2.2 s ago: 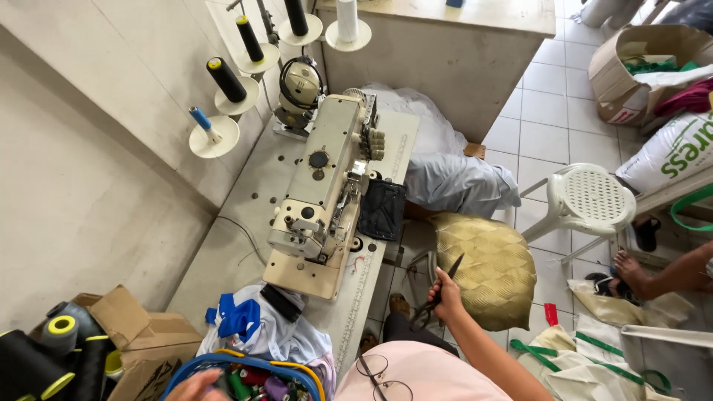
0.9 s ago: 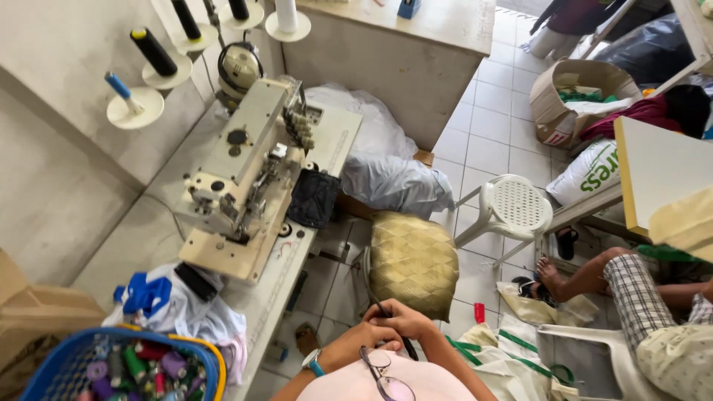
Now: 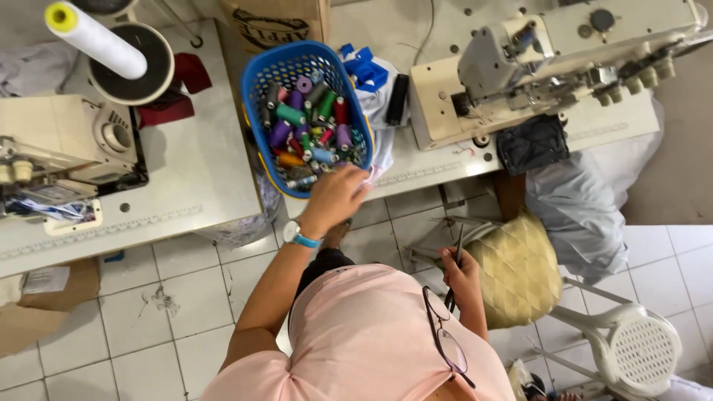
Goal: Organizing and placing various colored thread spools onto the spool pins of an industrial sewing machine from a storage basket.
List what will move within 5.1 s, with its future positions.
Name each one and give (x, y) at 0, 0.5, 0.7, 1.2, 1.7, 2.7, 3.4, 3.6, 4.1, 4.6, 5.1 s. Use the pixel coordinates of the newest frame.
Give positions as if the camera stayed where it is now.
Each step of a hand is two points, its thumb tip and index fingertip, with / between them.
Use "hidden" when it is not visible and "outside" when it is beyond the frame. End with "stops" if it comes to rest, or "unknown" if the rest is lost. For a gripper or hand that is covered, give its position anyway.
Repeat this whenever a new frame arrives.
black-handled scissors: (456, 270) (411, 228) (406, 223) (401, 192) (374, 146) (407, 146) (408, 119) (375, 110) (393, 145) (389, 158) (385, 169)
large black thread spool: (398, 100) (398, 100) (398, 100) (398, 100) (398, 100) (398, 100) (392, 75) (350, 60) outside outside outside
left hand: (368, 188)/(370, 181) (278, 112)/(274, 110) (295, 113)/(292, 103) (366, 152)/(363, 149) (253, 115)/(228, 95) (258, 96)/(241, 84) (325, 87)/(328, 71) (348, 54)/(345, 42) outside (250, 22)/outside (277, 124)/(254, 95)
right hand: (444, 252)/(440, 253) (398, 212)/(396, 213) (395, 207)/(393, 209) (392, 176)/(390, 180) (366, 129)/(369, 139) (395, 124)/(401, 132) (377, 104)/(399, 86) (350, 107)/(367, 76) (376, 124)/(381, 123) (376, 135)/(383, 142) (381, 161)/(388, 162)

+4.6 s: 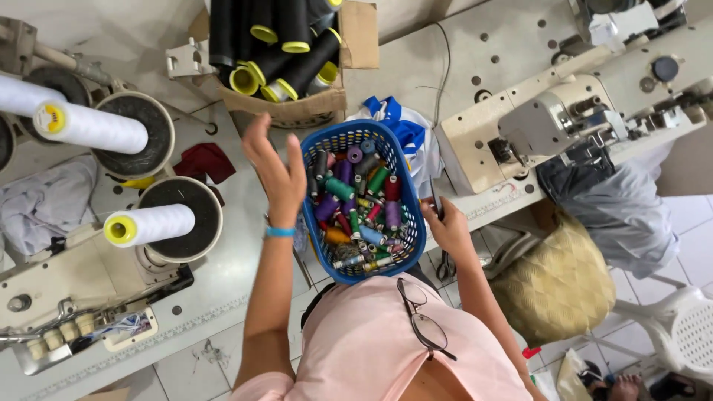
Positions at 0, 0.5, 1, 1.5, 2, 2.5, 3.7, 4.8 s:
black-handled scissors: (441, 223) (423, 210) (422, 206) (420, 204) (418, 202) (418, 202) (418, 202) hidden
blue basket of thread spools: (361, 202) (351, 204) (349, 201) (343, 200) (350, 198) (350, 198) (348, 208) (382, 247)
left hand: (292, 138)/(267, 116) (321, 208)/(292, 185) (316, 204)/(292, 184) (314, 204)/(289, 193) (435, 283)/(444, 290) outside (306, 199)/(284, 194) (306, 235)/(322, 223)
right hand: (424, 203)/(429, 203) (418, 204)/(424, 201) (406, 215)/(414, 199) (416, 210)/(416, 195) (435, 286)/(433, 283) (439, 332)/(439, 326) (391, 202)/(402, 201) (444, 296)/(428, 303)

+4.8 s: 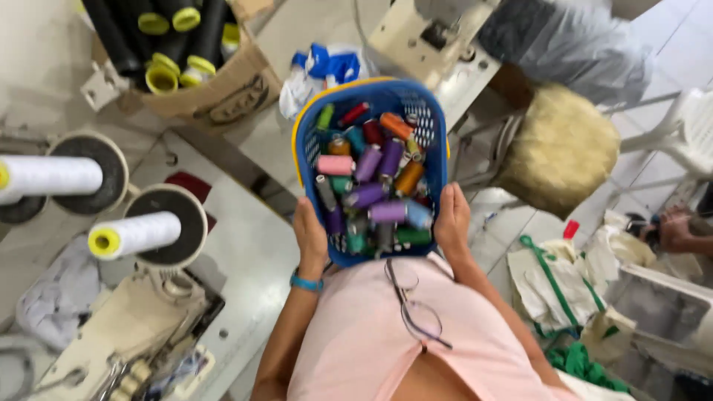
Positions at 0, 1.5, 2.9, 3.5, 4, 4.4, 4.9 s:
blue basket of thread spools: (371, 173) (330, 171) (335, 170) (344, 170) (341, 167) (359, 169) (348, 170)
left hand: (301, 199)/(313, 187) (298, 189)/(297, 198) (280, 210)/(291, 204) (281, 226)/(297, 216) (279, 231)/(298, 220) (280, 236)/(305, 228) (285, 239)/(302, 226)
right hand: (451, 193)/(442, 208) (392, 170)/(396, 185) (419, 173)/(412, 183) (426, 187)/(414, 191) (429, 190)/(418, 202) (443, 201)/(434, 193) (427, 207)/(418, 201)

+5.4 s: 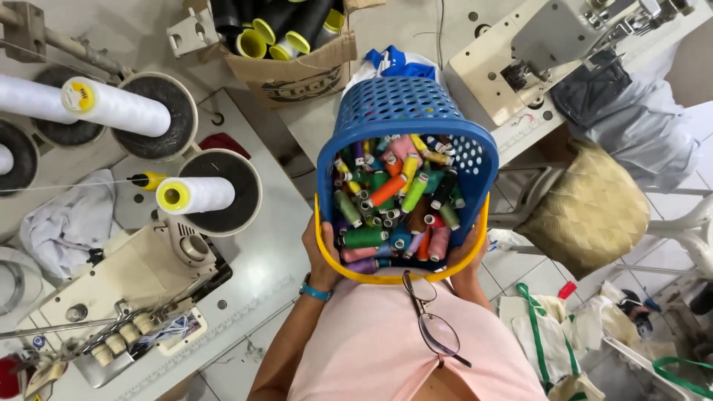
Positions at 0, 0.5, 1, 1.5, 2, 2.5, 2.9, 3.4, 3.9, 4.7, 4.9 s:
blue basket of thread spools: (403, 182) (399, 179) (406, 179) (402, 180) (388, 176) (390, 180) (394, 176) (397, 175) (388, 170) (402, 166) (400, 171)
left hand: (322, 220)/(339, 209) (320, 217)/(333, 212) (325, 234)/(337, 205) (316, 221)/(331, 223) (311, 210)/(328, 211) (312, 223)/(323, 206) (311, 229)/(319, 206) (319, 204)/(330, 211) (319, 196)/(330, 207) (304, 213)/(320, 206) (308, 220)/(321, 211)
right hand: (469, 222)/(442, 203) (461, 202)/(449, 209) (470, 222)/(460, 209) (459, 209)/(444, 210) (460, 203)/(445, 210) (462, 219)/(441, 207) (470, 237)/(451, 221) (465, 208)/(443, 214) (462, 205)/(446, 207) (480, 225)/(460, 203) (476, 220)/(453, 206)

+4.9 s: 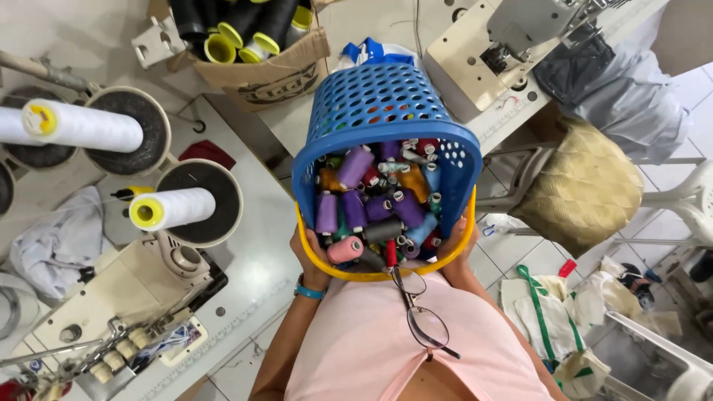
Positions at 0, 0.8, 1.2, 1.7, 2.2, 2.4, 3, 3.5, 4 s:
blue basket of thread spools: (385, 173) (394, 179) (388, 179) (383, 167) (403, 172) (382, 175) (388, 166) (392, 167) (382, 171)
left hand: (299, 228)/(312, 218) (310, 231)/(321, 231) (303, 222)/(321, 217) (300, 230)/(319, 220) (325, 223)/(329, 222) (307, 213)/(324, 217) (303, 222)/(325, 220) (314, 214)/(326, 208) (300, 213)/(316, 215)
right hand: (462, 219)/(440, 205) (450, 204)/(441, 204) (459, 219)/(448, 206) (453, 205)/(441, 197) (469, 221)/(457, 213) (455, 202)/(440, 210) (466, 207)/(452, 190) (471, 208)/(457, 197) (444, 203)/(441, 203)

